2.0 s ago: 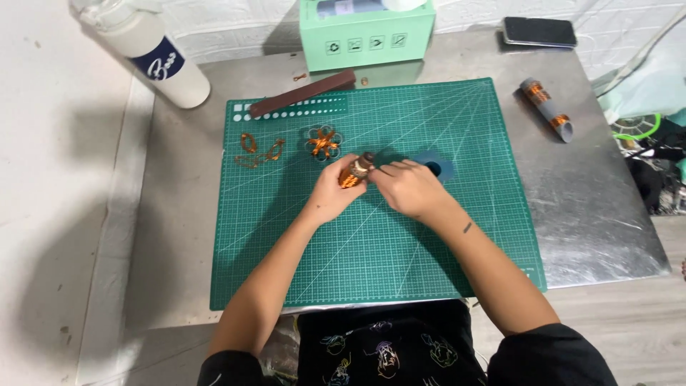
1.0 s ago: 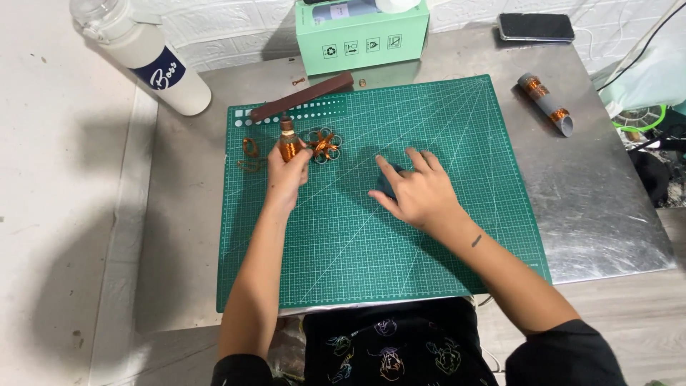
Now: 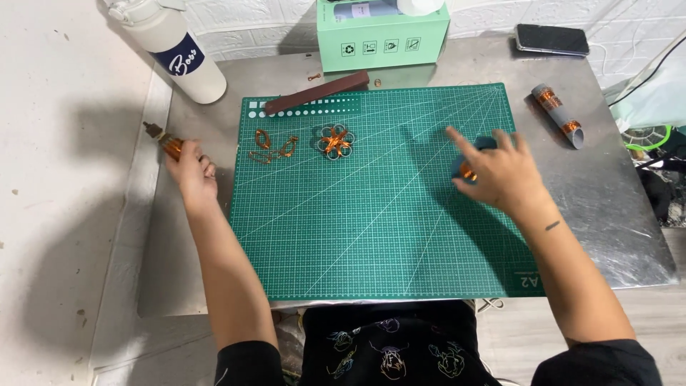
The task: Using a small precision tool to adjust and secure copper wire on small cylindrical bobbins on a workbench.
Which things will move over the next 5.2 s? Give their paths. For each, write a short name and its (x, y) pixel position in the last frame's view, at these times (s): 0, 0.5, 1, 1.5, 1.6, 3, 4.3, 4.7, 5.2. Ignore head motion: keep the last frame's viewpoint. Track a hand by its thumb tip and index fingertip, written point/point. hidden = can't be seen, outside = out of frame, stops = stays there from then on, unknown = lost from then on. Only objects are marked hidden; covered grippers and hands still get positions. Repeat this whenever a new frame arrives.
copper-wound cylindrical bobbin with brown tip: (168, 144) (269, 128) (355, 156) (354, 155) (354, 155) (294, 129) (270, 129) (295, 135) (339, 153)
blue spool of copper wire: (469, 166) (479, 159) (489, 150) stops
flower-shaped ring cluster with copper wire: (334, 142) (334, 142) (334, 142) (334, 142) (334, 142) (339, 146) (359, 102) (315, 131) (302, 132)
left hand: (199, 143)/(187, 147) (290, 133)/(287, 130) (368, 170)/(368, 164) (368, 172)/(366, 168) (368, 172)/(367, 168) (318, 144)/(312, 139) (295, 142)/(290, 136) (310, 153)/(308, 148) (344, 171)/(347, 162)
right hand: (455, 184)/(451, 131) (428, 153)/(439, 98) (371, 188)/(370, 145) (374, 181)/(364, 165) (380, 177)/(366, 166) (338, 161)/(326, 139) (365, 106)/(359, 92) (310, 136)/(304, 119) (357, 175)/(350, 169)

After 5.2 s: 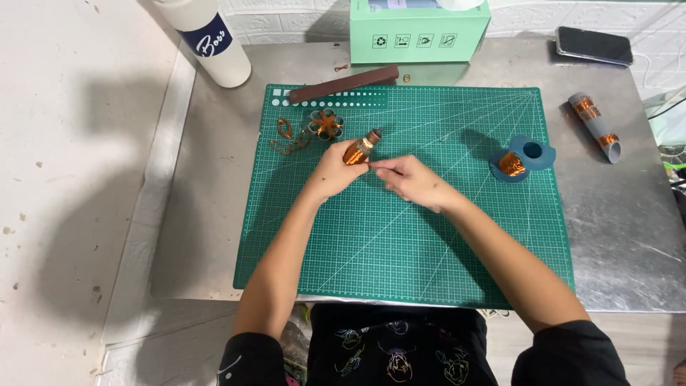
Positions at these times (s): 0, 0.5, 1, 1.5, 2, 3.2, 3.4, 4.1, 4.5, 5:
copper-wound cylindrical bobbin with brown tip: (361, 149) (367, 156) (387, 189) (385, 176) (394, 190) (384, 185) (379, 175) (380, 172) (389, 195) (389, 192)
left hand: (365, 169)/(368, 159) (370, 178)/(374, 171) (380, 201)/(382, 186) (379, 188)/(382, 178) (376, 199)/(383, 190) (377, 193)/(376, 195) (365, 187)/(365, 188) (372, 182)/(373, 183) (368, 198)/(373, 194) (382, 196)/(378, 197)
right hand: (380, 174)/(372, 167) (397, 191)/(389, 188) (405, 179)/(397, 182) (398, 197)/(391, 199) (406, 178)/(398, 176) (393, 186)/(384, 185) (389, 199)/(389, 208) (397, 195)/(389, 199) (406, 183)/(397, 183) (407, 192)/(399, 185)

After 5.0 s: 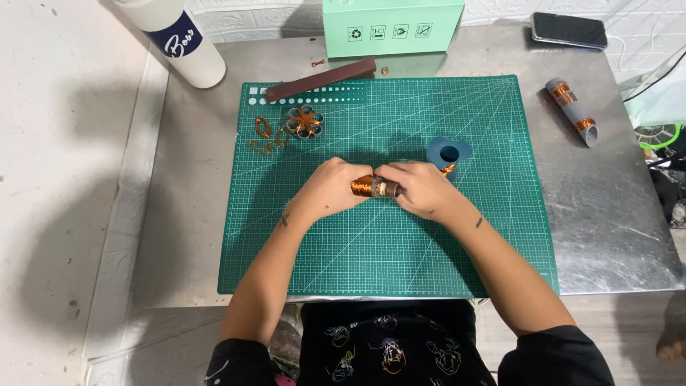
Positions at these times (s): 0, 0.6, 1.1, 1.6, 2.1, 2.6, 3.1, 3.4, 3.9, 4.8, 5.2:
copper-wound cylindrical bobbin with brown tip: (372, 188) (348, 151) (333, 136) (309, 125) (250, 113) (167, 121) (307, 124) (364, 156) (358, 157) (381, 191) (386, 191)
blue spool of copper wire: (448, 159) (448, 159) (430, 152) (428, 165) (448, 198) (523, 133) (505, 120) stops
left hand: (365, 192)/(361, 193) (355, 168)/(357, 155) (345, 149)/(343, 145) (320, 131)/(313, 134) (267, 117)/(264, 120) (186, 122)/(181, 122) (327, 134)/(321, 128) (377, 172)/(376, 162) (364, 173)/(365, 163) (379, 206)/(381, 190) (386, 207)/(392, 178)
right hand: (390, 187)/(382, 180) (380, 179)/(382, 179) (405, 161)/(405, 146) (400, 173)/(405, 139) (434, 210)/(432, 162) (486, 149)/(500, 100) (421, 156)/(427, 104) (377, 184)/(377, 146) (389, 178)/(382, 176) (394, 171)/(385, 174) (398, 175)/(385, 177)

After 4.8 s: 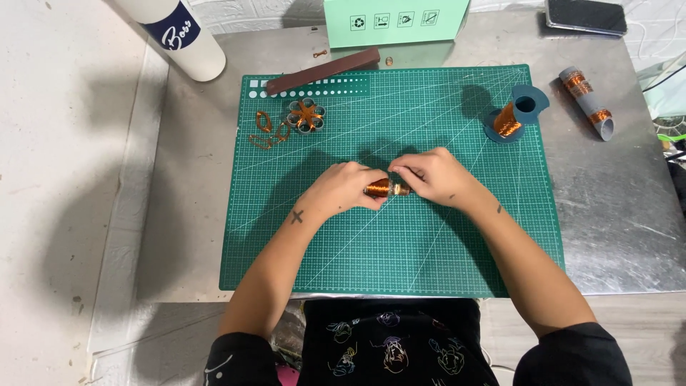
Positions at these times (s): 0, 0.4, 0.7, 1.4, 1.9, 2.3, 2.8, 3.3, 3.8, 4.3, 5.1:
copper-wound cylindrical bobbin with brown tip: (384, 188) (388, 188) (364, 158) (363, 163) (380, 185) (385, 188) (374, 168) (370, 169) (387, 192) (367, 170) (375, 171)
left hand: (382, 203)/(383, 187) (388, 205)/(395, 175) (374, 173)/(370, 148) (364, 173)/(367, 158) (384, 199)/(383, 179) (385, 206)/(389, 175) (378, 187)/(382, 158) (371, 185)/(375, 163) (382, 210)/(393, 175) (368, 186)/(371, 163) (376, 191)/(382, 164)
right hand: (396, 167)/(388, 170) (401, 171)/(388, 173) (393, 174)/(386, 182) (390, 184)/(380, 181) (396, 172)/(386, 173) (397, 170)/(386, 177) (396, 176)/(389, 187) (389, 185)/(385, 188) (398, 172)/(384, 172) (383, 189)/(387, 198) (388, 180)/(392, 193)

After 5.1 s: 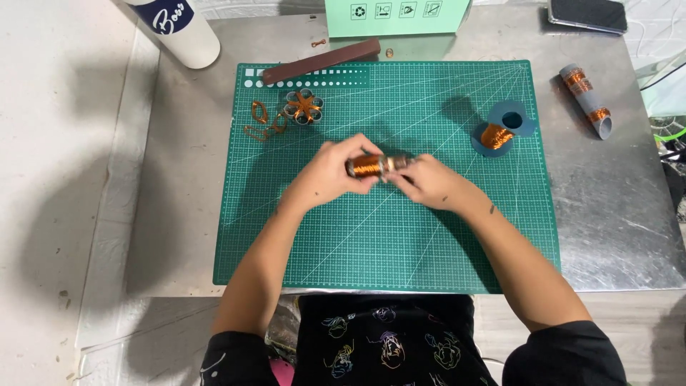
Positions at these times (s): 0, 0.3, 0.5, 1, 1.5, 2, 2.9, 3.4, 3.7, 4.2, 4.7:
copper-wound cylindrical bobbin with brown tip: (375, 165) (367, 163) (377, 179) (381, 175) (369, 171) (377, 185) (362, 141) (342, 124) (321, 113) (226, 87) (148, 96)
blue spool of copper wire: (503, 129) (503, 129) (503, 129) (503, 129) (503, 129) (503, 129) (503, 129) (450, 148) (434, 166) (442, 181) (512, 124)
left hand: (376, 185)/(383, 158) (368, 179)/(370, 157) (375, 198)/(379, 176) (379, 194)/(391, 167) (367, 192)/(371, 171) (370, 199)/(378, 183) (368, 157)/(367, 136) (353, 136)/(349, 121) (331, 124)/(325, 109) (236, 92)/(238, 87) (162, 101)/(169, 95)
right hand: (388, 175)/(392, 188) (382, 184)/(393, 197) (394, 170)/(385, 176) (394, 175)/(383, 178) (387, 172)/(382, 177) (395, 162)/(385, 163) (387, 174)/(377, 159) (411, 154)/(432, 123) (408, 169)/(418, 130) (419, 194)/(417, 151) (474, 144)/(484, 93)

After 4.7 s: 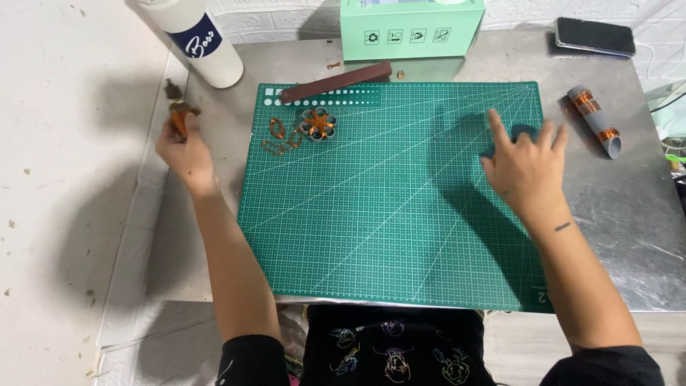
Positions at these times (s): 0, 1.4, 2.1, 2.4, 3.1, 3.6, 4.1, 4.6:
copper-wound cylindrical bobbin with brown tip: (178, 113) (385, 171) (405, 202) (387, 182) (402, 200) (381, 176) (384, 178) (386, 182)
left hand: (190, 117)/(196, 111) (386, 185)/(389, 168) (400, 219)/(404, 191) (385, 200)/(385, 173) (396, 217)/(401, 192) (382, 193)/(389, 165) (381, 195)/(386, 174) (383, 199)/(388, 179)
right hand: (483, 160)/(492, 111) (399, 185)/(398, 187) (413, 172)/(403, 179) (398, 199)/(399, 211) (412, 182)/(403, 187) (397, 198)/(392, 203) (397, 202)/(392, 206) (404, 198)/(399, 199)

